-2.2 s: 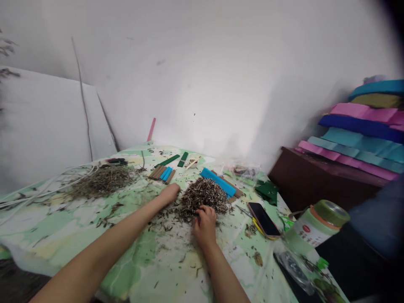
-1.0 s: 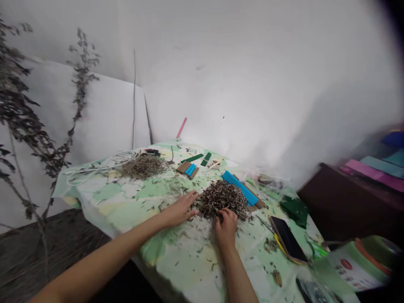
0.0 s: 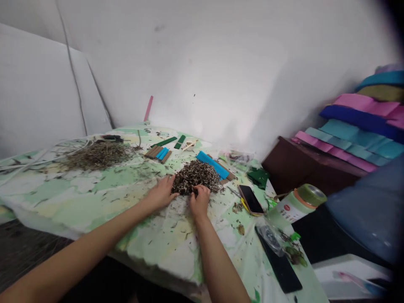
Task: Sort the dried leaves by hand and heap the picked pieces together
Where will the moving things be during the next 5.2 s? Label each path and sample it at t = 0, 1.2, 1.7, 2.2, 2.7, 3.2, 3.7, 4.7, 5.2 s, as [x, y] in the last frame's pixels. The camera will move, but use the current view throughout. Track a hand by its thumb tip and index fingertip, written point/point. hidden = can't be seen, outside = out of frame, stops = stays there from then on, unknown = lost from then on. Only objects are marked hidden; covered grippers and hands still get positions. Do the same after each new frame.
left hand: [177, 193]/[175, 177] [170, 189]/[173, 180] [162, 197]/[172, 191] [165, 196]/[172, 192] [172, 177]/[178, 173] [174, 183]/[181, 181] [170, 185]/[177, 181] [173, 179]/[172, 182] [175, 181]/[173, 183]
right hand: [194, 194]/[193, 189] [187, 193]/[191, 182] [180, 184]/[179, 183] unknown

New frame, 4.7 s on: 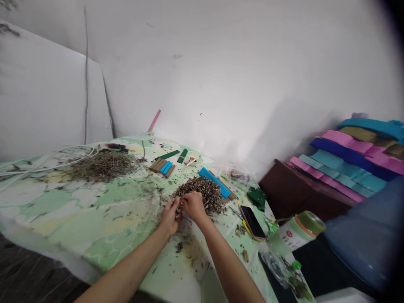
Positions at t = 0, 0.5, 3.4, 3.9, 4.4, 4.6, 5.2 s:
small wad of crushed dried leaves: [178, 210] [177, 214] hidden [183, 218] hidden hidden hidden
left hand: [181, 198]/[179, 201] [182, 200]/[179, 202] [189, 207]/[191, 205] [188, 208]/[189, 203] [179, 206]/[188, 198] [173, 201]/[185, 195] [184, 176]/[185, 175]
right hand: [183, 200]/[180, 203] [194, 204]/[190, 206] [157, 190]/[160, 188] [191, 190]/[189, 189] [170, 207]/[176, 192] [173, 213]/[177, 197] [205, 204]/[198, 213]

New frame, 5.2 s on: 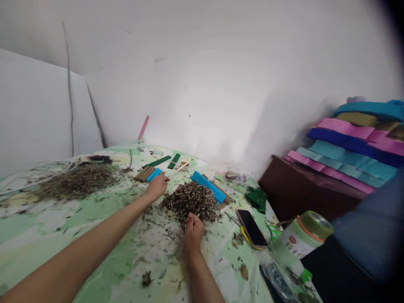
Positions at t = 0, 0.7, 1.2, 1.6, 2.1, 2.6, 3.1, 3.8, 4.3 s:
right hand: [192, 213]/[186, 224] [184, 213]/[183, 227] [184, 212]/[181, 225] [186, 213]/[180, 216] [187, 216]/[183, 216] [186, 216]/[181, 217] stops

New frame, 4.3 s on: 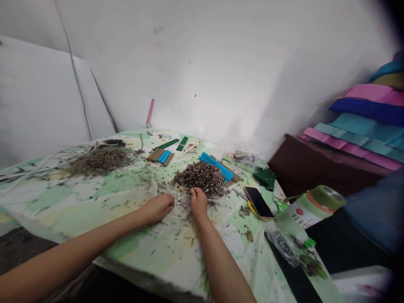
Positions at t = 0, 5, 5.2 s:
left hand: [172, 207]/[171, 211] [170, 184]/[180, 178] [174, 186]/[183, 178]
right hand: [193, 190]/[189, 191] [156, 190]/[162, 173] [161, 196]/[168, 177]

